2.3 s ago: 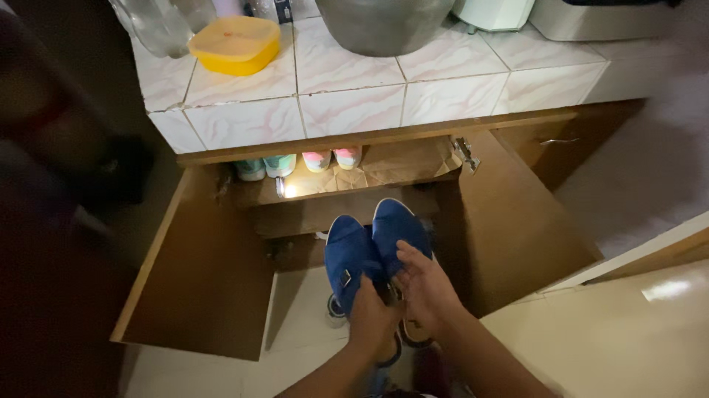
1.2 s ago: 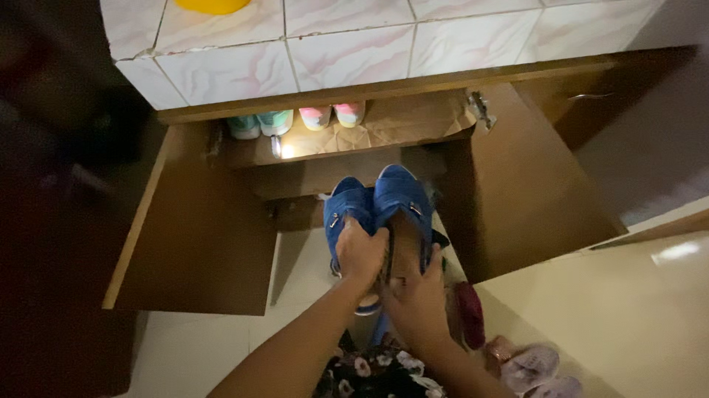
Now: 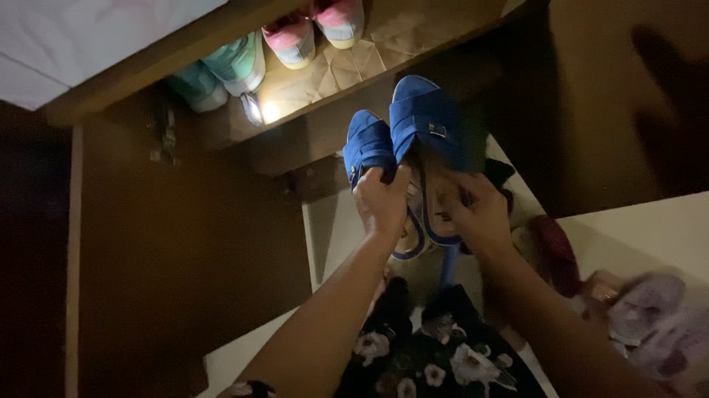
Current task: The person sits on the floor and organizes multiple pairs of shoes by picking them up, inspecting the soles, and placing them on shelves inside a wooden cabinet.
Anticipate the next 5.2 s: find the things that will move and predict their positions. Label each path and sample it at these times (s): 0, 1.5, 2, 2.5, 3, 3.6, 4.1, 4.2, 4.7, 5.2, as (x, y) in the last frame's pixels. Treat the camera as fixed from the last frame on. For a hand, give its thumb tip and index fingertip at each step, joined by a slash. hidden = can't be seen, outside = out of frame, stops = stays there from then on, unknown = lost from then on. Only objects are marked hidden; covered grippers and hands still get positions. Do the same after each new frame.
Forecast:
blue wedge sandal: (374, 171) (404, 74) (410, 31) (425, 47) (425, 48) (370, 51) (316, 43) (319, 42) (314, 31) (313, 27)
blue wedge sandal: (430, 155) (462, 77) (456, 57) (460, 59) (460, 61) (420, 42) (362, 37) (357, 34) (347, 21) (347, 8)
left hand: (405, 168)/(390, 188) (432, 60)/(384, 40) (426, 47)/(408, 10) (412, 72)/(391, 65) (425, 83)/(423, 82) (367, 82)/(360, 71) (305, 47)/(298, 42) (301, 40)/(298, 39) (286, 23)/(293, 34) (317, 25)/(305, 26)
right hand: (444, 195)/(449, 175) (473, 90)/(472, 80) (462, 71)/(466, 54) (455, 73)/(466, 53) (462, 76)/(468, 67) (419, 52)/(428, 23) (345, 43)/(341, 1) (343, 42)/outside (347, 8)/outside (341, 11)/outside

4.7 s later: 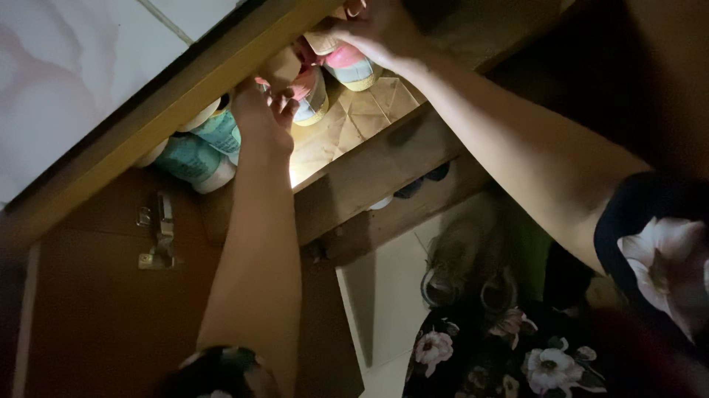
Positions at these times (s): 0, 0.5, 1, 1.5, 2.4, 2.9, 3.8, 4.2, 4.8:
blue wedge sandal: (279, 66) (276, 61) (279, 66) (277, 74) (430, 82) stops
blue wedge sandal: (325, 35) (327, 25) (337, 33) (335, 44) (472, 21) stops
left hand: (250, 65)/(263, 79) (292, 62)/(277, 66) (295, 70)/(255, 73) (295, 87)/(263, 85) (542, 353)/(517, 333) outside outside outside outside
right hand: (330, 33)/(332, 13) (325, 41)/(348, 4) (336, 50)/(337, 24) (344, 69)/(341, 29) (573, 354)/(558, 341) outside outside outside outside

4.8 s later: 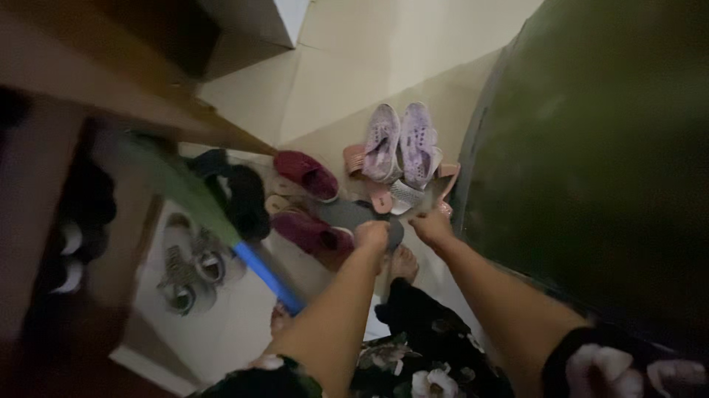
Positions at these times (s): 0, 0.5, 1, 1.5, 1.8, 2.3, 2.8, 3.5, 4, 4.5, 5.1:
lavender canvas sneaker: (382, 144) (382, 144) (383, 145) (380, 154) (379, 161) (376, 199) (304, 283) outside outside outside outside
lavender canvas sneaker: (418, 145) (418, 145) (413, 147) (409, 147) (408, 155) (411, 203) (359, 297) outside hidden hidden outside
left hand: (387, 224)/(387, 228) (382, 193)/(381, 187) (384, 189)/(372, 169) (384, 180)/(380, 175) (387, 190)/(380, 184) (386, 225)/(372, 214) (336, 293)/(328, 288) outside/(215, 384) outside outside outside
right hand: (410, 221)/(413, 221) (403, 215)/(407, 208) (404, 209)/(410, 202) (404, 205)/(409, 197) (402, 211)/(406, 200) (406, 228)/(405, 221) (385, 291)/(374, 280) (275, 391)/(253, 343) outside outside outside

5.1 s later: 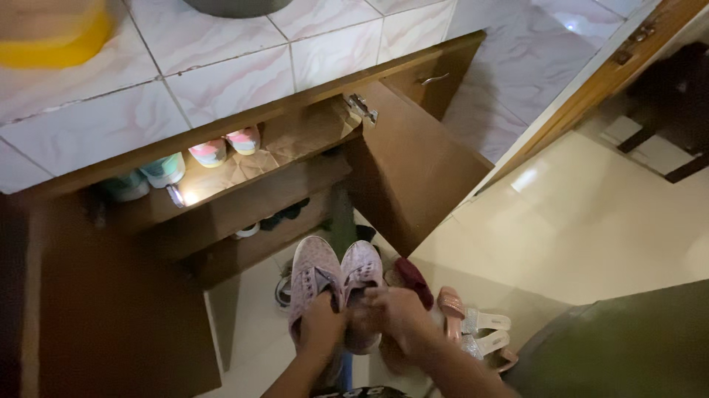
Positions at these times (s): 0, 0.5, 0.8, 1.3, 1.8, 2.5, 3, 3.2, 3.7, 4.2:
lavender canvas sneaker: (315, 287) (332, 284) (344, 290) (303, 281) (277, 259) (331, 259) (341, 237) (330, 253) (312, 259) (328, 262)
lavender canvas sneaker: (362, 290) (382, 292) (386, 286) (398, 269) (417, 255) (359, 226) (372, 227) (368, 232) (386, 254) (380, 265)
left hand: (347, 310)/(333, 306) (361, 314)/(349, 316) (346, 309)/(348, 311) (280, 276)/(299, 264) (263, 235)/(294, 227) (304, 231)/(334, 234) (345, 245)/(341, 240) (333, 249)/(337, 245) (283, 225)/(320, 232) (298, 228)/(308, 232)
right hand: (376, 300)/(364, 297) (393, 263)/(378, 265) (402, 268)/(391, 271) (423, 260)/(418, 272) (413, 226)/(386, 246) (347, 272)/(366, 237) (361, 259)/(374, 224) (371, 247)/(370, 229) (405, 240)/(394, 236) (402, 248)/(383, 251)

